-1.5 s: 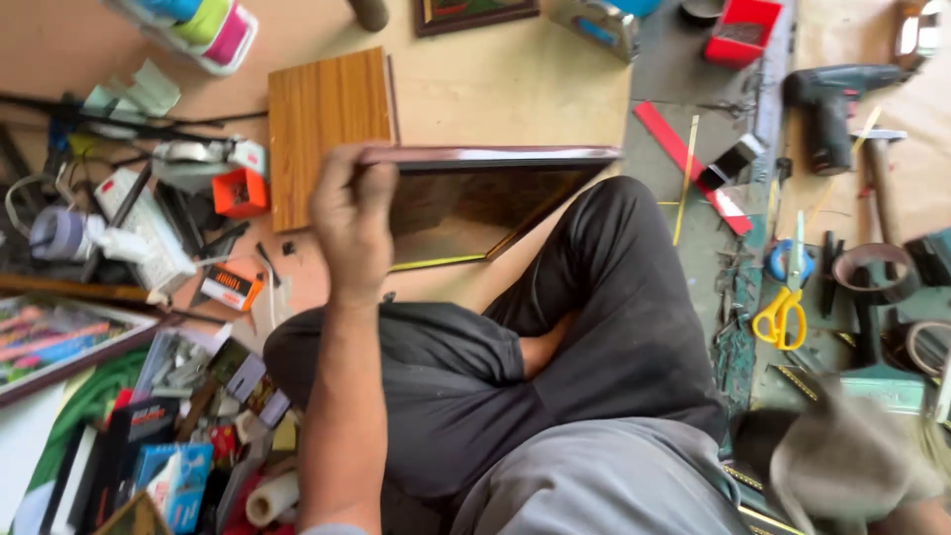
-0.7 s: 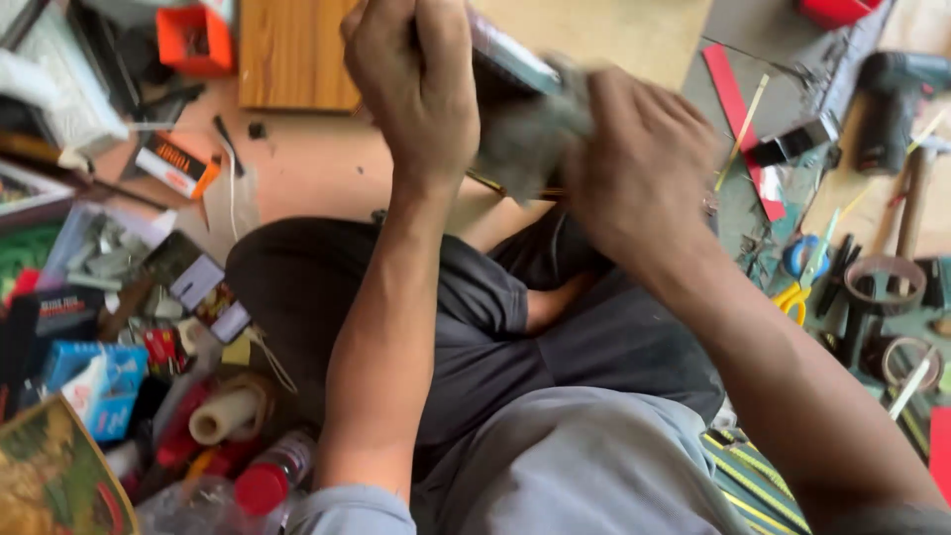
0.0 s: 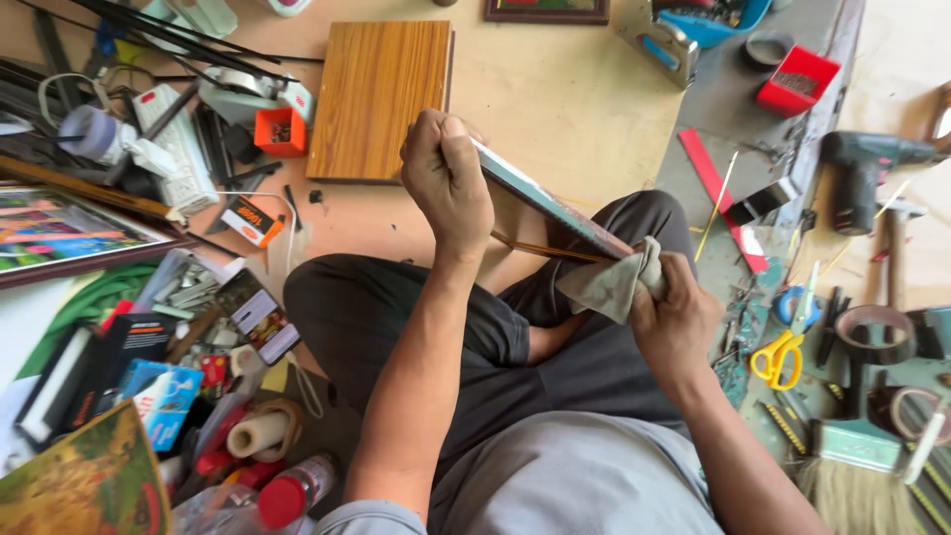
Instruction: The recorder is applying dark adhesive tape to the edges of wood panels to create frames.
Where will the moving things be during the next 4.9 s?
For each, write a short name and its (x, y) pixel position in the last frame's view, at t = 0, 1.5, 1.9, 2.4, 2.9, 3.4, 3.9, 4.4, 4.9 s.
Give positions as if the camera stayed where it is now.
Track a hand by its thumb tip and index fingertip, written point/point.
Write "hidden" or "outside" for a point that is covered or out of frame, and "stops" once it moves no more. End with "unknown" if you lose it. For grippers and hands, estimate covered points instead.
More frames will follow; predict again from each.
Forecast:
wood-backed picture frame with maroon border: (538, 215) (500, 225) (491, 231) (688, 287) (703, 313) (734, 288) (640, 205) (637, 283) (636, 338)
grey wiping cloth: (614, 282) (608, 239) (617, 241) (752, 234) (898, 286) outside (759, 346) (621, 354) (714, 320)
left hand: (450, 118)/(460, 153) (438, 211)/(418, 202) (396, 208)/(391, 201) (587, 321)/(587, 294) (622, 291)/(621, 257) (624, 262)/(611, 257) (550, 155)/(555, 145) unknown
right hand: (631, 284)/(647, 272) (603, 222)/(612, 210) (615, 230)/(627, 199) (741, 188)/(771, 132) (836, 247)/(897, 223) (885, 240)/(939, 217) (746, 347)/(776, 331) (626, 362)/(625, 337) (696, 319)/(725, 282)

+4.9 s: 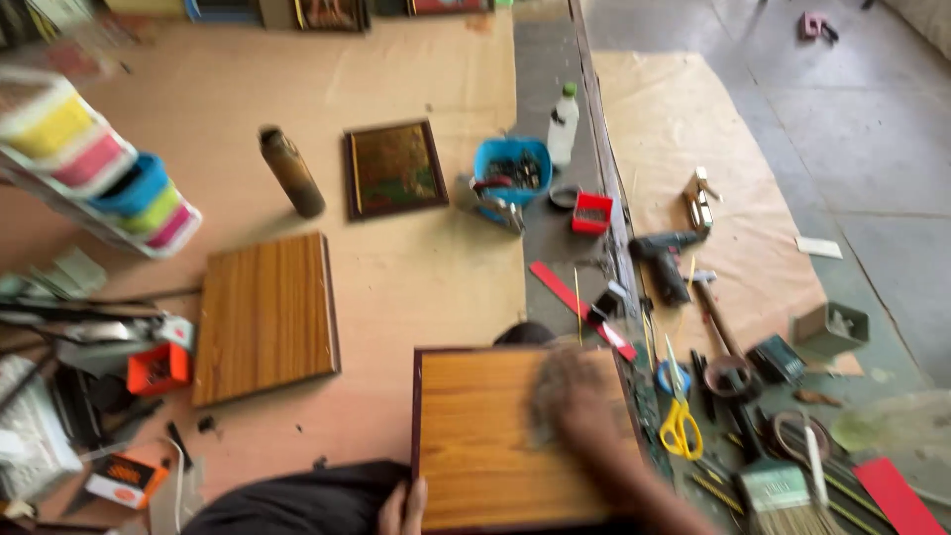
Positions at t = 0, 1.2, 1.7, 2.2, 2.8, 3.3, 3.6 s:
grey wiping cloth: (562, 394) (695, 492) (692, 459) stops
roll of black adhesive tape: (606, 303) (606, 303) (606, 303) (606, 303) (606, 303) (606, 303) (574, 292)
left hand: (421, 486)/(420, 479) (418, 489)/(403, 452) (460, 476)/(434, 429) outside/(826, 213) (522, 243)/(507, 202) (364, 454)/(379, 449) (391, 469)/(409, 489)
right hand: (554, 399)/(559, 360) (678, 449)/(688, 436) (631, 321)/(694, 254) (701, 368)/(882, 290) (729, 339)/(871, 282) (613, 311)/(591, 260) (592, 301)/(584, 276)

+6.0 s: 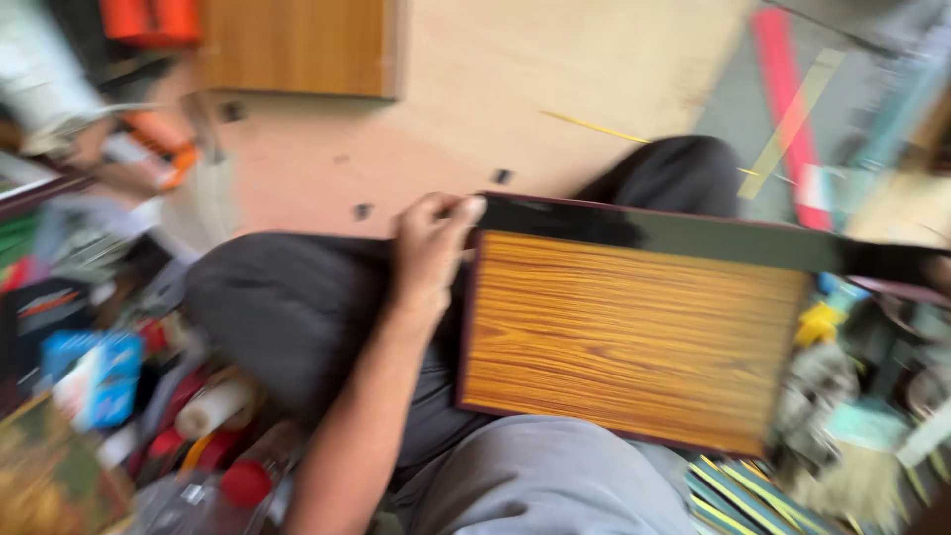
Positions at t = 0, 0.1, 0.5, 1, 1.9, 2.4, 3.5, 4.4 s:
wood-backed picture frame with maroon border: (632, 327) (625, 327) (619, 324) (581, 320) (597, 321) (625, 339) (601, 333) (593, 337)
roll of black adhesive tape: hidden hidden (895, 269) (841, 275) hidden hidden hidden hidden
left hand: (474, 205)/(473, 211) (473, 205)/(471, 211) (470, 202)/(469, 210) (457, 212)/(458, 213) (452, 203)/(452, 203) (439, 195)/(464, 192) (466, 213)/(497, 219) (464, 181)/(478, 190)

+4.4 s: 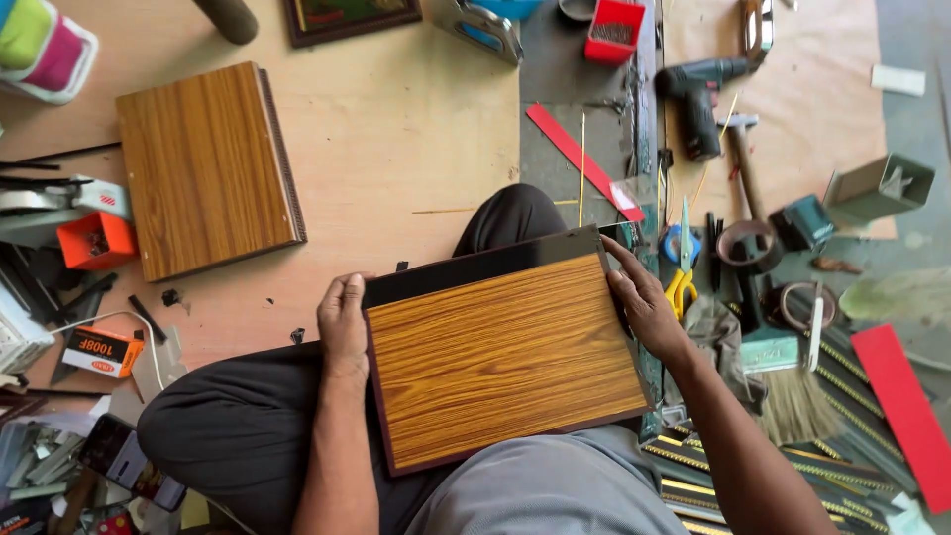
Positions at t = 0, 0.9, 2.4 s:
wood-backed picture frame with maroon border: (505, 352) (520, 281) (520, 281)
roll of black adhesive tape: hidden (642, 208) (633, 107)
yellow-handled scissors: (684, 273) (704, 269) (672, 312)
left hand: (358, 276)/(373, 279) (655, 233)/(628, 229) (622, 122)/(621, 119)
right hand: (613, 271)/(604, 240) (692, 304)/(708, 295) (681, 335)/(692, 319)

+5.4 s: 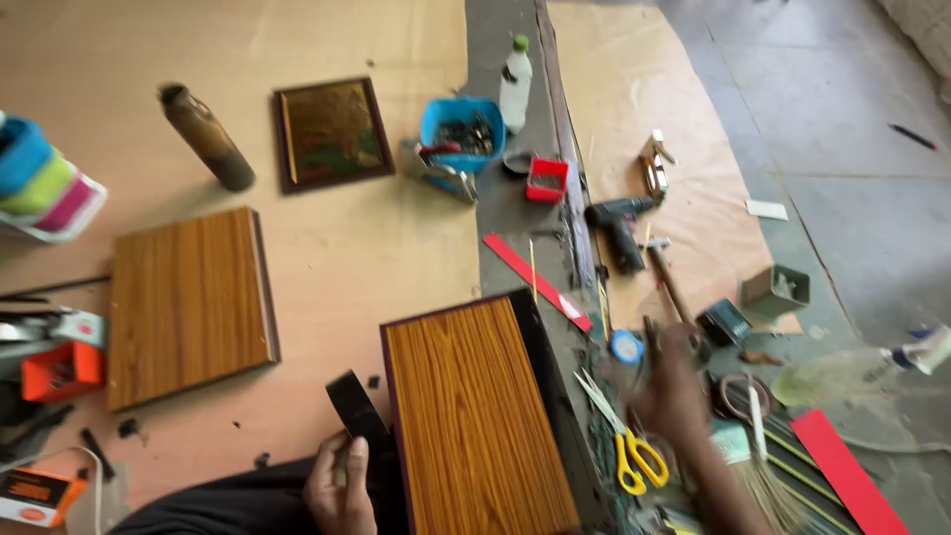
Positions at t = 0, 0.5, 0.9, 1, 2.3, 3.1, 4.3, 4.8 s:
wood-backed picture frame with maroon border: (478, 431) (478, 431) (478, 431) (478, 431) (449, 445) (437, 414) (435, 397) (425, 386)
roll of black adhesive tape: (357, 412) (488, 455) (485, 476) (483, 484) (615, 350) (555, 331) (547, 318) (544, 331)
right hand: (620, 368)/(649, 337) (489, 483)/(469, 405) (509, 503)/(523, 487) (508, 516)/(521, 492) (635, 359)/(635, 367) (559, 334)/(577, 325) (552, 325)/(565, 314) (554, 332)/(563, 328)

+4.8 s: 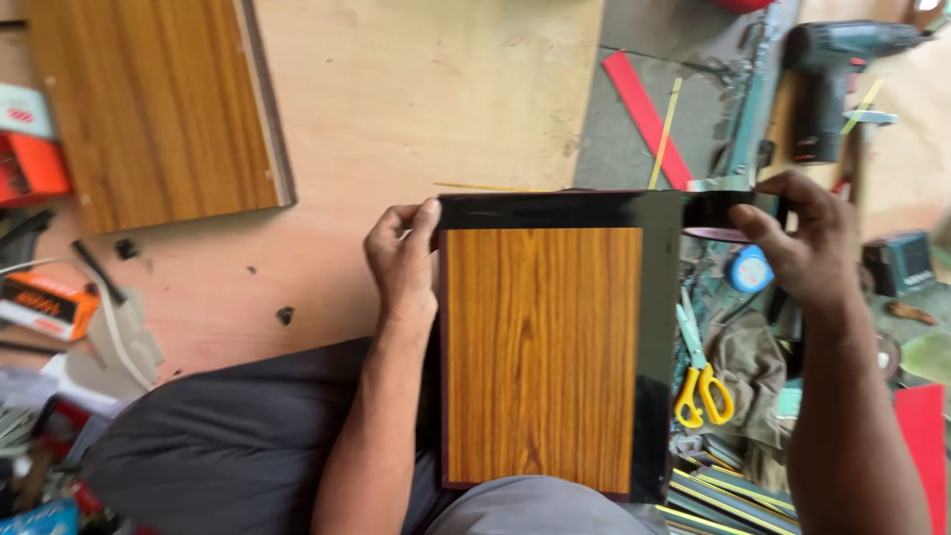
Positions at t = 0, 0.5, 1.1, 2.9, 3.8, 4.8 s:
wood-backed picture frame with maroon border: (557, 346) (540, 345) (548, 336) outside hidden hidden
roll of black adhesive tape: (728, 217) (736, 219) (733, 217) (805, 277) (805, 277) hidden
left hand: (431, 204)/(431, 213) (435, 201)/(434, 215) (438, 200)/(436, 211) (473, 143)/(497, 136) (447, 113)/(483, 112) (457, 184)/(459, 171)
right hand: (737, 217)/(752, 212) (760, 210)/(769, 216) (755, 204)/(758, 212) unknown

